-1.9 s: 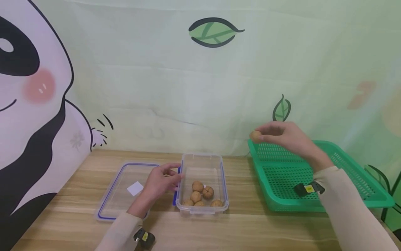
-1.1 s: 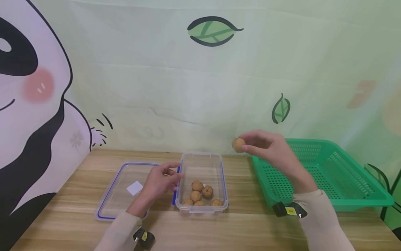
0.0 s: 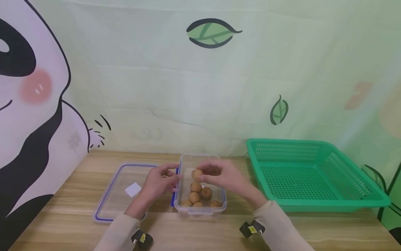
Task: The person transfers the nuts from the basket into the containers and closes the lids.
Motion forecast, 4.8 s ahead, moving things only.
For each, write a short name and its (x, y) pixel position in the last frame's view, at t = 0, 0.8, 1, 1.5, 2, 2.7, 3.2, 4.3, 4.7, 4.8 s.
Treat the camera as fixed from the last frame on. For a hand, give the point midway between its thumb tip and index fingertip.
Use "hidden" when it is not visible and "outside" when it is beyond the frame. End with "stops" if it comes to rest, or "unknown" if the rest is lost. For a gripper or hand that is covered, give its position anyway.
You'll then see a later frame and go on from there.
round brown walnut: (198, 175) (189, 189) (189, 189) (186, 192) stops
left hand: (180, 167) (180, 167) (179, 167) (179, 167) (179, 167) (163, 160) (141, 158) (118, 173) (115, 177) (115, 177)
right hand: (195, 170) (186, 183) (186, 184) (188, 183) (189, 179) (175, 168) (155, 169) (149, 180) stops

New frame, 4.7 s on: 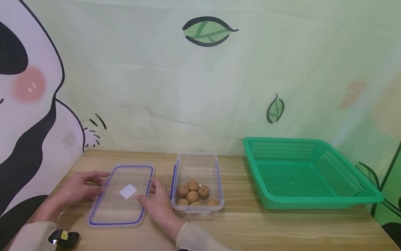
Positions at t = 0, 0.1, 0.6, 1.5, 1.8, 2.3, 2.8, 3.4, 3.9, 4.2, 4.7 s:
clear plastic lid with blue seal: (123, 194) (123, 194) (115, 193) (126, 176) (136, 173) (154, 169) (174, 166) (189, 165) (196, 165) stops
left hand: (112, 177) (112, 177) (105, 174) (112, 159) (121, 157) (136, 153) (154, 150) (168, 150) (174, 150) stops
right hand: (147, 181) (147, 182) (143, 182) (154, 165) (164, 160) (179, 157) (196, 155) (210, 153) (215, 154) stops

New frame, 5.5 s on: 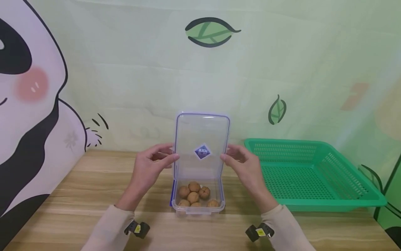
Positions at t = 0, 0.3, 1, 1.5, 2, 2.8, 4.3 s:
clear plastic lid with blue seal: (200, 148) (200, 153) (200, 174) (199, 178) stops
left hand: (176, 148) (177, 149) (180, 167) (179, 169) (179, 172) (176, 170) (177, 169)
right hand: (220, 148) (219, 149) (216, 166) (216, 169) stops

